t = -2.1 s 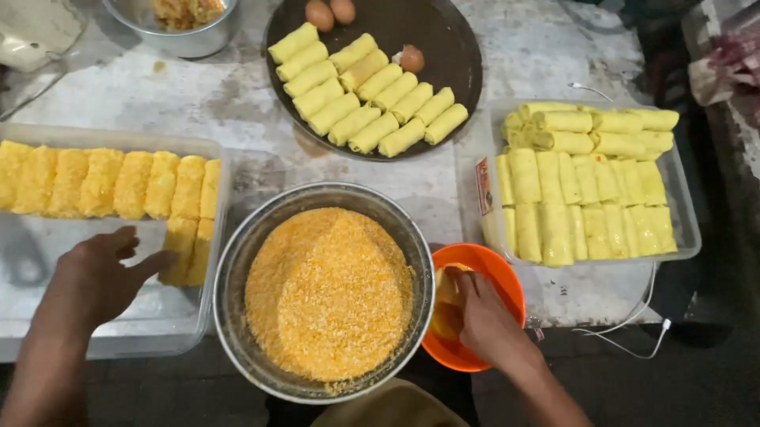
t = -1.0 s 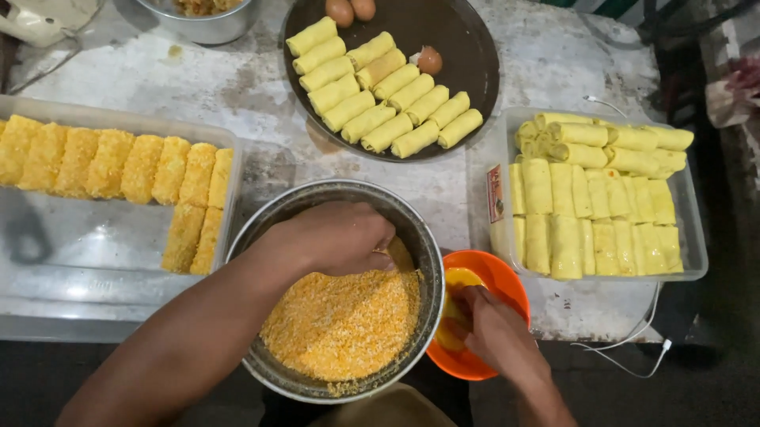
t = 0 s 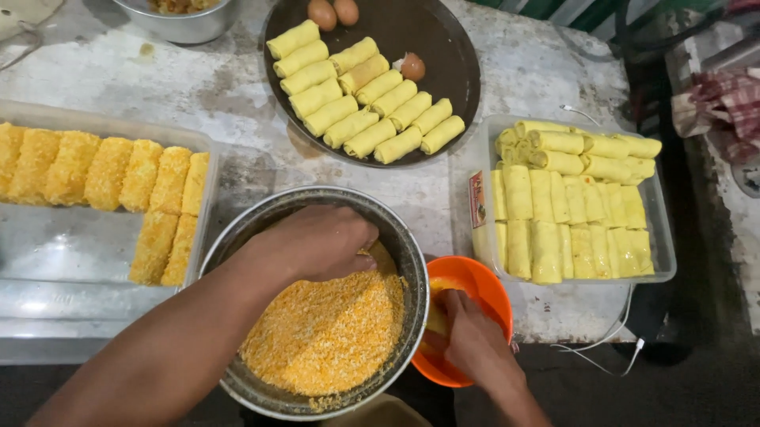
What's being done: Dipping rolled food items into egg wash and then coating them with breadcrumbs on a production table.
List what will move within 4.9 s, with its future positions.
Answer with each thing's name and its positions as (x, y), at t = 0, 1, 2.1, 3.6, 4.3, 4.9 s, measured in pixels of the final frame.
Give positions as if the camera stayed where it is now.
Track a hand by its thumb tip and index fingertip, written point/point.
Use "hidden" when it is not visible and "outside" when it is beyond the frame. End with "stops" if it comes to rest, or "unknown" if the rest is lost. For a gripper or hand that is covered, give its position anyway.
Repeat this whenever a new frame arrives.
yellow spring roll: (438, 313) (465, 323) (490, 315) (331, 324) (341, 309) (350, 295)
left hand: (370, 267)/(349, 260) (366, 270)/(348, 258) (358, 256)/(344, 250) (268, 367)/(285, 257) (312, 355)/(369, 272) (365, 326)/(355, 274)
right hand: (423, 334)/(436, 306) (482, 327)/(460, 304) (500, 333)/(493, 298) (468, 333)/(459, 320) (527, 315)/(513, 305) (537, 282)/(547, 249)

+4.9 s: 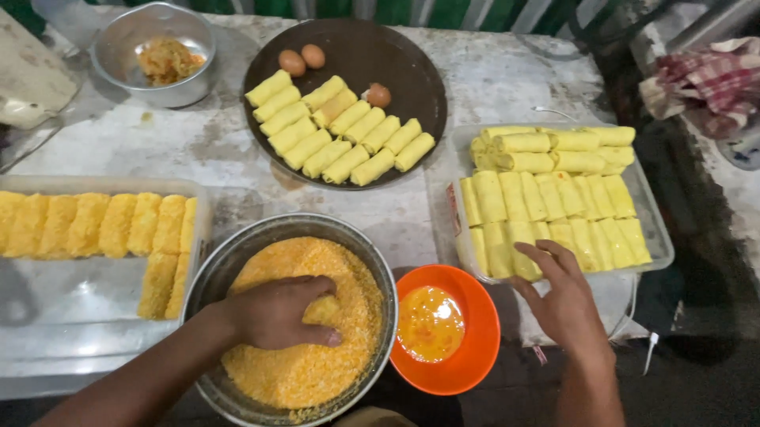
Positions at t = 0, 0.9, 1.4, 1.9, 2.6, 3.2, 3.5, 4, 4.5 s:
yellow spring roll: (318, 311) (174, 297) (97, 290) (123, 289) stops
yellow spring roll: (525, 250) (502, 301) hidden hidden (431, 309) (424, 325) (445, 320) (450, 317) (436, 323)
left hand: (339, 340)/(334, 293) (308, 285)/(307, 273) (123, 281)/(101, 283) (143, 274)/(132, 286) (114, 323)/(87, 281) (335, 301)/(309, 289) (333, 288)/(311, 283) (330, 287)/(320, 277) (333, 290)/(297, 287)
right hand: (514, 282)/(520, 249) (496, 316)/(485, 273) unknown

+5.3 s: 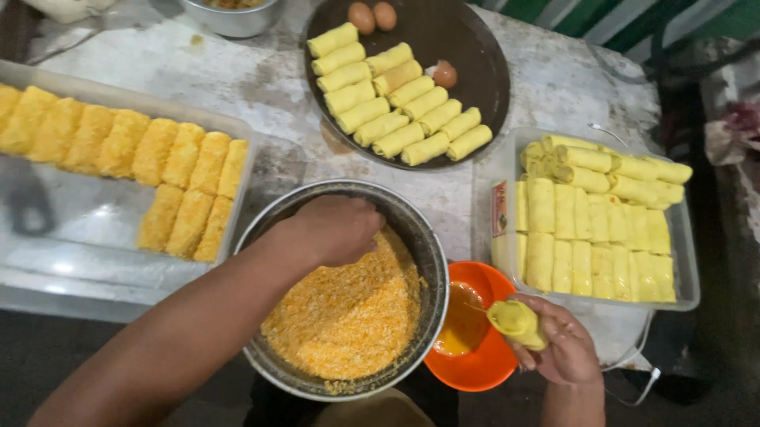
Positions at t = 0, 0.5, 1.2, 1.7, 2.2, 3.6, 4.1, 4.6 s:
yellow spring roll: (518, 323) (334, 305) (346, 282) (353, 270) (355, 273) (333, 251) (116, 209) (125, 207)
yellow spring roll: hidden hidden hidden hidden (631, 258) hidden hidden (459, 288)
left hand: (375, 246)/(366, 237) (386, 235)/(381, 240) (372, 314)/(400, 309) (379, 296)/(361, 252) (370, 303)/(366, 271) (343, 254)/(338, 238) (141, 204)/(116, 195) (138, 245)/(109, 194)
right hand: (547, 323)/(524, 299) (384, 346)/(353, 324) (463, 335)/(455, 315) (587, 308)/(582, 301) (632, 272)/(635, 243) unknown

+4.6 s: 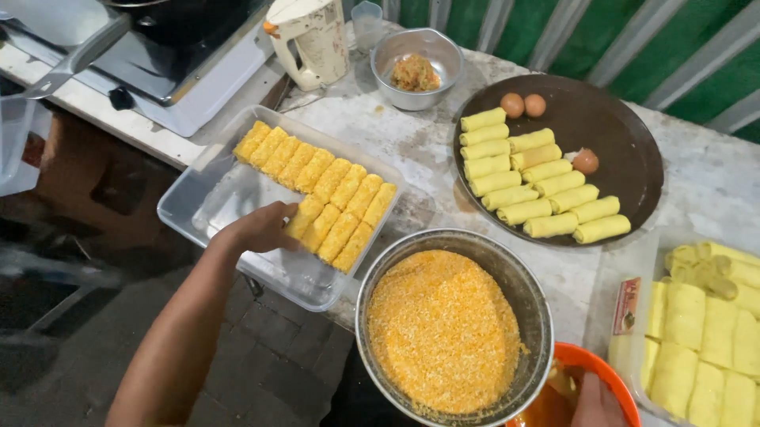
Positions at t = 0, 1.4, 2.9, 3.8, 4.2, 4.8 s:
yellow spring roll: (562, 382) (539, 388) (578, 404) (557, 395) (549, 398) (544, 406)
left hand: (303, 247)/(296, 207) (493, 307)/(484, 298) (480, 304)/(475, 292) (477, 297)/(486, 278) stops
right hand: (560, 388)/(580, 371) outside/(565, 383) (580, 409)/(592, 383) (565, 398)/(572, 394) (590, 402)/(591, 402) (583, 422)/(584, 380)

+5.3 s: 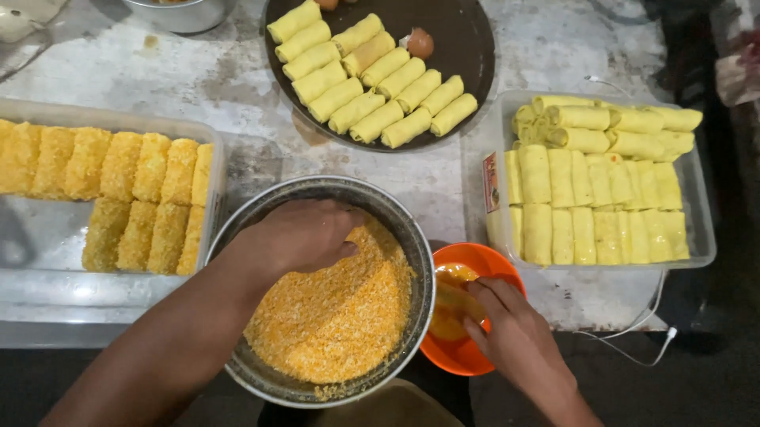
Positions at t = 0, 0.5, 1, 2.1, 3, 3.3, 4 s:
yellow spring roll: (457, 300) (447, 301) (506, 301) (492, 287) (379, 265) (333, 257) hidden
left hand: (355, 249)/(360, 220) (354, 242)/(358, 222) (327, 236)/(356, 224) (305, 299)/(289, 273) (363, 323)/(310, 236) (336, 324)/(306, 256) (367, 317)/(359, 241)
right hand: (470, 323)/(470, 286) (460, 326)/(447, 291) (506, 317)/(515, 290) (498, 311)/(494, 279) (470, 341)/(461, 328) (477, 341)/(466, 328) (599, 264)/(604, 246)

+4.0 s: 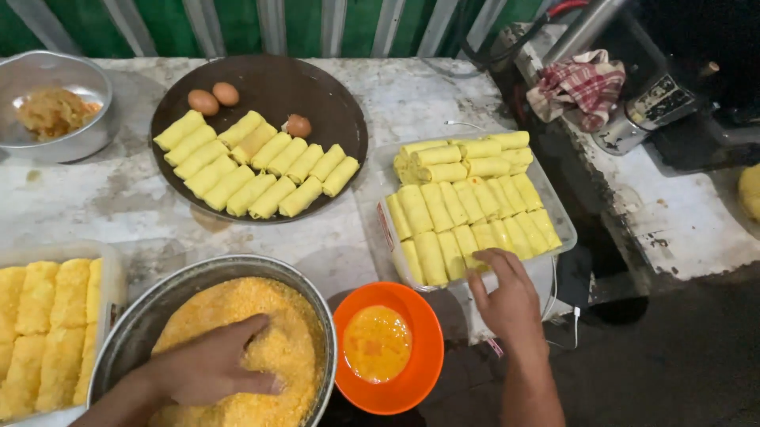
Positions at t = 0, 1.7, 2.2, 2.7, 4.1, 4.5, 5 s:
yellow spring roll: (486, 242) hidden hidden (382, 331) (366, 336) (365, 334) (365, 344)
left hand: (278, 388)/(266, 316) outside outside outside (267, 351)/(267, 312) (260, 338)/(262, 308) (259, 334)/(261, 309)

